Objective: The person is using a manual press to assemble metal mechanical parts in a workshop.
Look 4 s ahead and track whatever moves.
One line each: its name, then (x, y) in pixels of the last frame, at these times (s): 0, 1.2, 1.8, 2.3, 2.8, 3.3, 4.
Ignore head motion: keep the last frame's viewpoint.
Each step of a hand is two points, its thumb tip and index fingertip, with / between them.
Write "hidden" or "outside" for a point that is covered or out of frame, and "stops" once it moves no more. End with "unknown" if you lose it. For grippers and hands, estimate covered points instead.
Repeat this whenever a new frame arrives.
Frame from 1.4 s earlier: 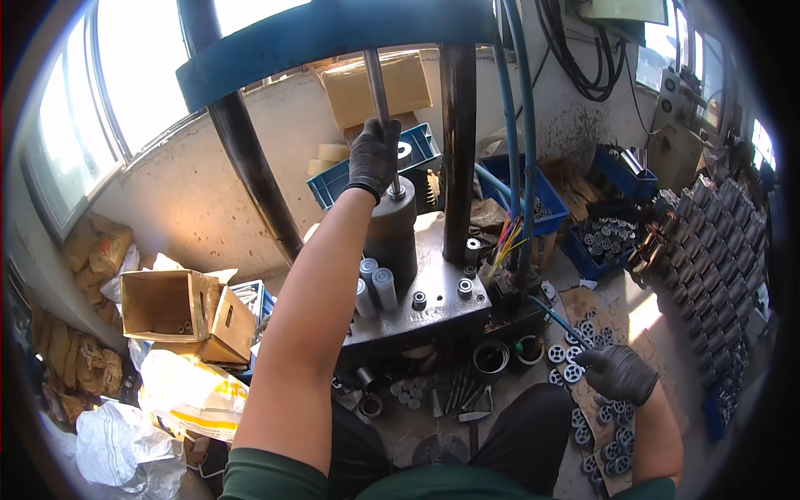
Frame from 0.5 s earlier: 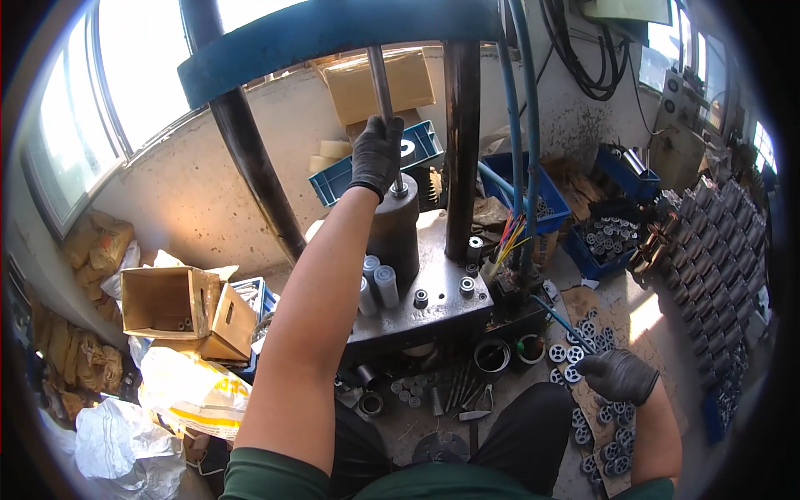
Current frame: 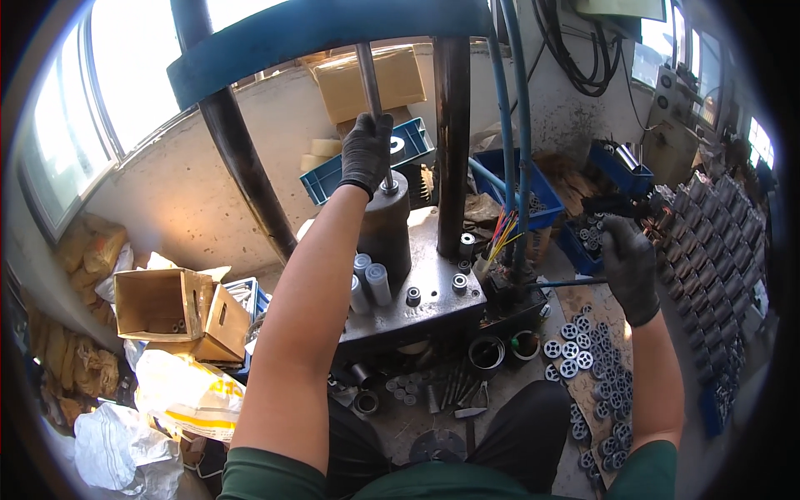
blue press lever with ball knob: (578, 282) (574, 305) (586, 316) stops
steel shaft with fitted gear and bearings: (388, 150) (458, 333) (462, 368) (588, 358) outside outside hidden
steel pressing sleeve tube: (369, 80) (432, 291) (428, 285) stops
left hand: (389, 116)/(383, 129) (447, 305)/(458, 313) (446, 339)/(465, 350) (444, 354)/(449, 356) (443, 378)/(443, 381) (446, 381)/(444, 383) (334, 369)/(336, 360)
right hand: (610, 236)/(607, 225) (613, 286)/(612, 274) (483, 376)/(471, 381) (577, 368)/(580, 364) (602, 495)/(604, 496) outside (511, 358)/(502, 346)

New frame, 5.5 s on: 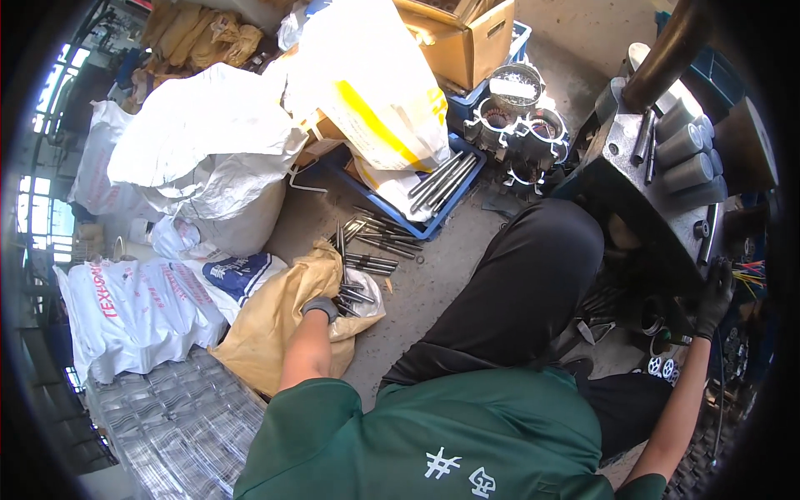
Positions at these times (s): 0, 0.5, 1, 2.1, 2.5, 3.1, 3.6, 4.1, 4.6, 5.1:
stepped steel shaft: hidden (340, 271) (338, 253) (673, 245) (692, 274) (700, 283) (674, 387) (596, 465) (612, 446) (625, 433)
grey metal gear wheel with holes: hidden hidden hidden hidden hidden hidden hidden (613, 444) (613, 444) (631, 430)
small ball bearing: (715, 260) (715, 260) (715, 260) (715, 260) (699, 276) hidden hidden hidden hidden hidden
left hand: (335, 307)/(327, 305) (338, 297)/(328, 284) (375, 262)/(367, 260) (686, 282)/(683, 273) (669, 291)/(674, 277) (669, 289)/(676, 276) (654, 295)/(662, 289) (622, 290)/(623, 287) (596, 267)/(602, 264) (591, 284)/(591, 275)
right hand: (714, 270)/(720, 260) (722, 286)/(729, 277) (725, 298)/(726, 286) (678, 291)/(674, 280) (709, 288)/(711, 272) (709, 291)/(708, 266) (679, 379)/(676, 372) (601, 474)/(600, 464) (619, 453)/(615, 445) (641, 432)/(632, 432)

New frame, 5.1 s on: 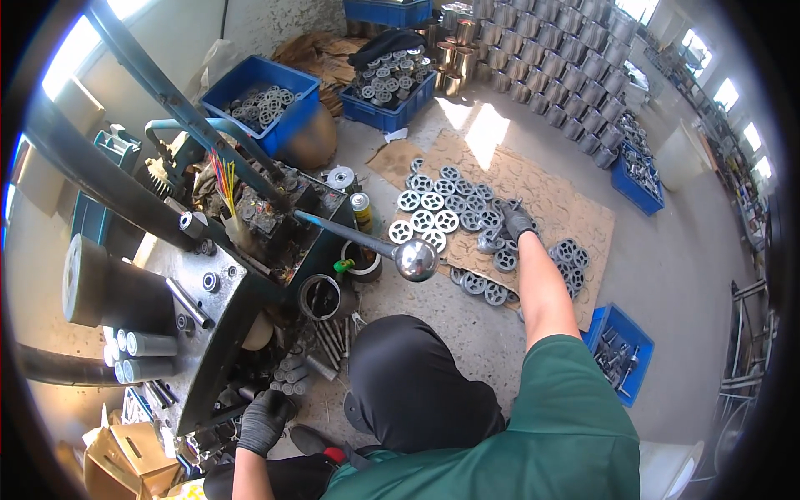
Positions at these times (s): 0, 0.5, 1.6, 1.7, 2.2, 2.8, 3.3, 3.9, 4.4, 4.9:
blue press lever with ball knob: (362, 237) (362, 237) (362, 237) (362, 237) (362, 237) (334, 226) (318, 233) (321, 231) (315, 233) (340, 245)
steel pressing sleeve tube: (189, 302) (189, 302) (189, 302) (189, 302) (189, 302) (200, 292) (207, 282) (74, 268) (42, 189) (45, 181)
stepped steel shaft: (505, 222) (524, 235) (448, 267) (424, 268) (234, 363) (278, 342) (266, 326) (106, 332) (61, 240) (65, 239)
grey metal gear wheel with holes: (490, 240) (509, 240) (470, 287) (443, 292) (245, 409) (281, 391) (276, 369) (115, 338) (88, 252) (89, 248)
small ball bearing: hidden hidden hidden hidden (220, 360) (255, 330) (246, 314) (95, 319) (54, 228) (56, 224)
left hand: (288, 404)/(283, 400) (298, 405)/(291, 396) (300, 403)/(293, 384) (303, 396)/(296, 376) (268, 356)/(263, 331) (288, 338)/(302, 340) (275, 323)/(288, 323) (109, 320)/(101, 306) (76, 233)/(74, 236) (75, 235)/(70, 237)
right hand: (501, 201)/(505, 208) (510, 227)/(511, 232) (443, 283)/(458, 281) (415, 283)/(428, 281) (255, 362)/(248, 341) (380, 257)/(366, 212) (366, 268)/(359, 226) (374, 245)/(375, 230) (365, 259)/(367, 240) (410, 307)/(408, 291)

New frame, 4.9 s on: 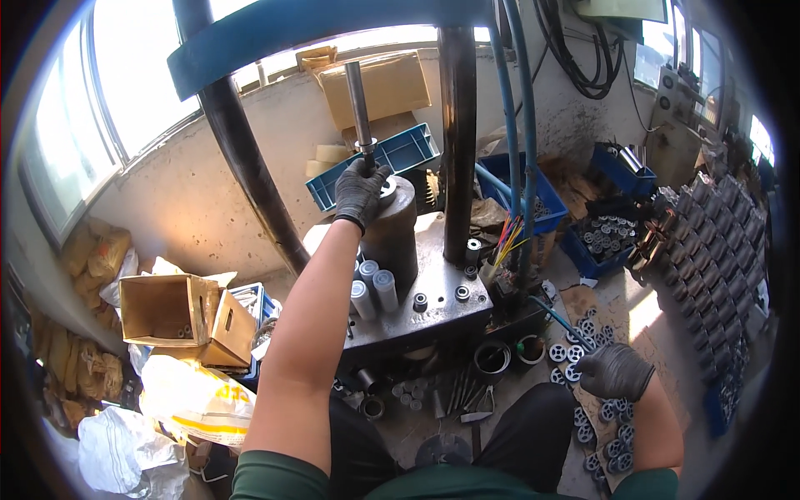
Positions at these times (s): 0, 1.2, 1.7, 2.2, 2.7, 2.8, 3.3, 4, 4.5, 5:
blue press lever with ball knob: (566, 326) (566, 335) (566, 335) (577, 304) (570, 309) (572, 327) stops
steel pressing sleeve tube: (359, 102) (362, 104) (363, 104) (366, 108) (359, 110) (368, 105) (363, 110) (363, 113) (364, 122) (364, 126)
stepped steel shaft: (370, 162) (368, 162) (368, 164) (367, 169) (362, 170) (371, 166) (367, 168) (371, 179) stops
small ball bearing: (366, 145) (367, 151) (366, 152) (367, 156) (361, 159) (370, 153) (367, 155) (370, 158) (371, 164) (373, 166)
left hand: (386, 171)/(374, 166) (378, 164)/(362, 145) (380, 165)/(363, 144) (381, 164)/(367, 145) (375, 163)/(364, 146) (377, 163)/(367, 145) (378, 160)/(368, 146) (366, 151)/(372, 150) (371, 159)/(377, 154) (370, 161)/(378, 156)
right hand: (584, 378)/(583, 372) (586, 387)/(590, 385) (586, 386)/(586, 381) (616, 283)/(609, 272) (606, 304)/(594, 291) (596, 370)/(588, 362) (595, 372)/(591, 364) (591, 387)/(589, 383) (592, 391)/(587, 382) (596, 380)/(588, 371)

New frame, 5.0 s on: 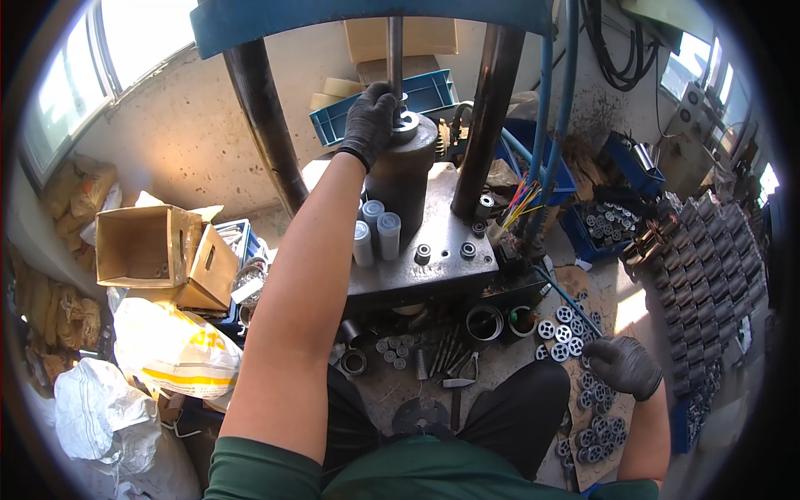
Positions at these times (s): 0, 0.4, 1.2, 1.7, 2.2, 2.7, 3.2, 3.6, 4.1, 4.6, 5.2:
blue press lever with ball knob: (574, 307) (575, 308) (575, 306) (591, 245) (591, 231) (582, 233) (585, 248) (606, 300) stops
steel pressing sleeve tube: (395, 55) (396, 54) (395, 58) (390, 60) (398, 57) (398, 57) (398, 57) (398, 57) (398, 57) (389, 60) (319, 41)
stepped steel shaft: (396, 115) (398, 114) (397, 117) (391, 119) (397, 118) (397, 118) (397, 118) (397, 118) (397, 118) (383, 114) (379, 104)
grey metal gear wheel with holes: (404, 122) (405, 121) (404, 121) (399, 123) (400, 123) (400, 123) (400, 123) (400, 123) (400, 123) (395, 124) (383, 98)
small ball bearing: (399, 97) (400, 97) (400, 100) (393, 102) (396, 103) (396, 103) (396, 103) (396, 103) (396, 103) (381, 92) (361, 78)
small ball bearing: (422, 251) (422, 251) (422, 251) (422, 251) (422, 251) (422, 247) (422, 243) (438, 255) (444, 188) (444, 152) (418, 131)
left hand: (391, 96)/(400, 92) (390, 97)/(399, 94) (390, 100)/(402, 98) (387, 101)/(398, 96) (371, 100)/(371, 83) (430, 246)/(439, 229) (425, 263)/(423, 256) (436, 262)/(438, 249) (416, 168)/(415, 154) (399, 115)/(388, 105) (382, 78)/(360, 69)
right hand: (594, 365)/(587, 354) (594, 367)/(587, 359) (596, 364)/(589, 356) (634, 180)/(631, 173) (607, 147)/(615, 148) (611, 151)/(613, 155) (621, 184)/(624, 187) (564, 323)/(573, 303) (433, 206)/(447, 185) (434, 163)/(440, 158) (443, 155)/(442, 151)

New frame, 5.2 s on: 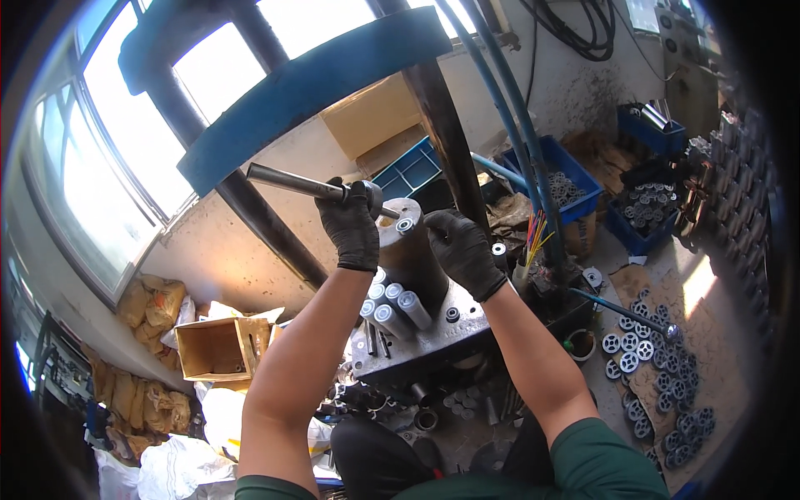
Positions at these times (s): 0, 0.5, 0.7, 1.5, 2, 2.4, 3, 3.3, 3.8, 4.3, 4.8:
blue press lever with ball knob: (625, 311) (610, 308) (605, 307) (594, 247) (598, 256) (606, 302) (605, 328) (607, 328) (608, 320) (607, 267) (605, 326)
steel pressing sleeve tube: (294, 182) (314, 173) (321, 168) (331, 139) (362, 118) stops
stepped steel shaft: (370, 204) (384, 203) (388, 200) (392, 194) (404, 190) stops
grey metal gear wheel with holes: (369, 200) (383, 198) (384, 194) (392, 182) (402, 168) stops
small ball bearing: (342, 192) (361, 190) (363, 185) (368, 168) (387, 154) stops
left hand: (362, 183)/(343, 181) (376, 183)/(358, 182) (375, 180)/(359, 178) (390, 166)/(375, 164) (400, 152)/(387, 151) stops
right hand: (433, 231)/(431, 227) (567, 289)/(571, 282) (626, 319)/(630, 312) (591, 155)/(589, 153) (603, 175)/(600, 165) (635, 316)/(628, 297) (623, 402)/(631, 397) (628, 393)/(631, 390) (634, 366)/(627, 352) (625, 184)/(617, 165) (624, 397)/(628, 389)

